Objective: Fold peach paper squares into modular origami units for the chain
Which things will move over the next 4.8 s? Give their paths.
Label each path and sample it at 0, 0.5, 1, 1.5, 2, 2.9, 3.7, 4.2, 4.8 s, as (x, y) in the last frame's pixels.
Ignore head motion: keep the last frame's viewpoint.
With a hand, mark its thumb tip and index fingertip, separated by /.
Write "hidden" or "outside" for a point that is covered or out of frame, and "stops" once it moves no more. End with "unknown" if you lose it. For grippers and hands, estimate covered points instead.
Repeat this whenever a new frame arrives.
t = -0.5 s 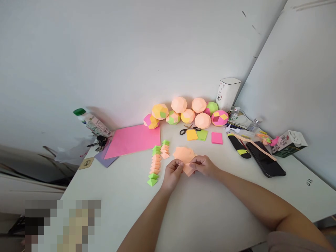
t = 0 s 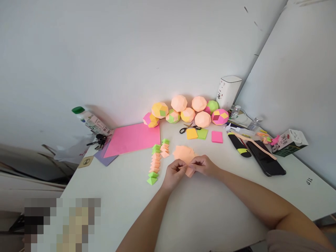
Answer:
peach paper square: (190, 170) (190, 165) (190, 168) (190, 166) (191, 164) (187, 163) stops
left hand: (186, 165)/(185, 169) (182, 162)/(182, 163) (188, 166)/(186, 169) (185, 163)/(183, 166) (180, 160)/(179, 164) (184, 163)/(179, 160) (187, 166)/(186, 156) (188, 166)/(191, 162) (189, 167)/(193, 167)
right hand: (190, 166)/(191, 169) (193, 160)/(194, 164) (192, 165)/(193, 167) (193, 159)/(193, 159) (193, 157)/(194, 160) (190, 164)/(187, 156) (190, 164)/(192, 166) (191, 162)/(192, 159) (191, 163)/(190, 162)

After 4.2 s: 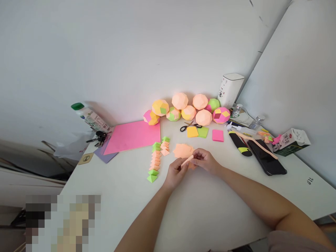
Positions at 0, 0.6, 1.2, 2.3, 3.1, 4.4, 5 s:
left hand: (189, 164)/(192, 160) (190, 165)/(193, 166) (189, 165)/(188, 175) (189, 165)/(188, 172) (188, 163)/(189, 163) (187, 164)/(186, 167) (186, 163)/(185, 166)
right hand: (191, 160)/(193, 158) (191, 162)/(191, 160) (191, 162)/(191, 162) (193, 159)/(193, 162) (190, 162)/(188, 162) (190, 163)/(190, 166) (192, 163)/(194, 165)

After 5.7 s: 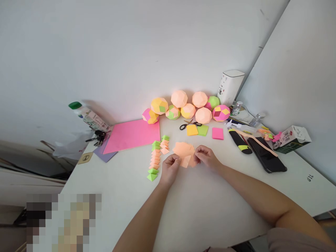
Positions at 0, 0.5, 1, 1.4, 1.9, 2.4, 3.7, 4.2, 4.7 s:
left hand: (180, 159)/(180, 162) (184, 160)/(183, 163) (180, 157)/(181, 161) (183, 160)/(186, 159) (185, 161)/(187, 156) (189, 165)/(189, 161) (187, 161)/(187, 162) stops
right hand: (195, 155)/(197, 157) (191, 159)/(192, 163) (192, 156)/(194, 159) (191, 158)/(194, 161) (190, 160)/(192, 164) (191, 159)/(197, 162) (190, 160)/(191, 162) (192, 161)/(194, 163) (193, 161)/(194, 163)

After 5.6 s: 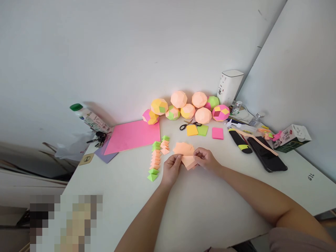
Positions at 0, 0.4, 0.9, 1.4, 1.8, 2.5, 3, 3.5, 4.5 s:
left hand: (181, 156)/(183, 156) (180, 156)/(182, 156) (182, 157)/(183, 155) (183, 158)/(182, 152) (188, 162)/(186, 156) (188, 163)/(186, 160) (188, 162)/(187, 154) (189, 162)/(187, 156) (189, 162)/(188, 170)
right hand: (194, 158)/(195, 158) (193, 156)/(192, 156) (191, 159)/(191, 159) (191, 161)/(189, 156) (190, 160)/(194, 161) (191, 163)/(196, 165) (190, 161)/(192, 163) (191, 160)/(192, 162) (191, 160)/(194, 159)

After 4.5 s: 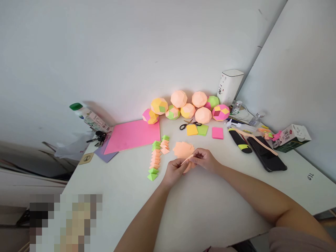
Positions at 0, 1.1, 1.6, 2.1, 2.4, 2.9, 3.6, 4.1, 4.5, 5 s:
left hand: (188, 161)/(188, 170) (189, 162)/(193, 161) (189, 162)/(193, 160) (189, 162)/(192, 162) (189, 163)/(191, 165) (188, 161)/(188, 163) (184, 158)/(183, 165) (187, 160)/(186, 164) (184, 160)/(183, 163) (185, 161)/(184, 166)

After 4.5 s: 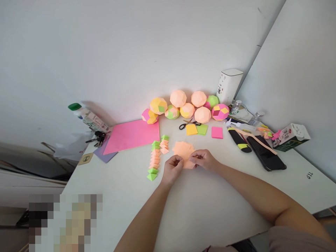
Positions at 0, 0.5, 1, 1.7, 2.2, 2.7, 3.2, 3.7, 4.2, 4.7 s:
left hand: (184, 160)/(183, 163) (185, 161)/(183, 165) (184, 161)/(183, 164) (182, 157)/(182, 159) (186, 160)/(187, 161) (186, 161)/(186, 155) (183, 162)/(186, 156) (183, 163)/(187, 158) (186, 162)/(187, 155) (188, 162)/(189, 157)

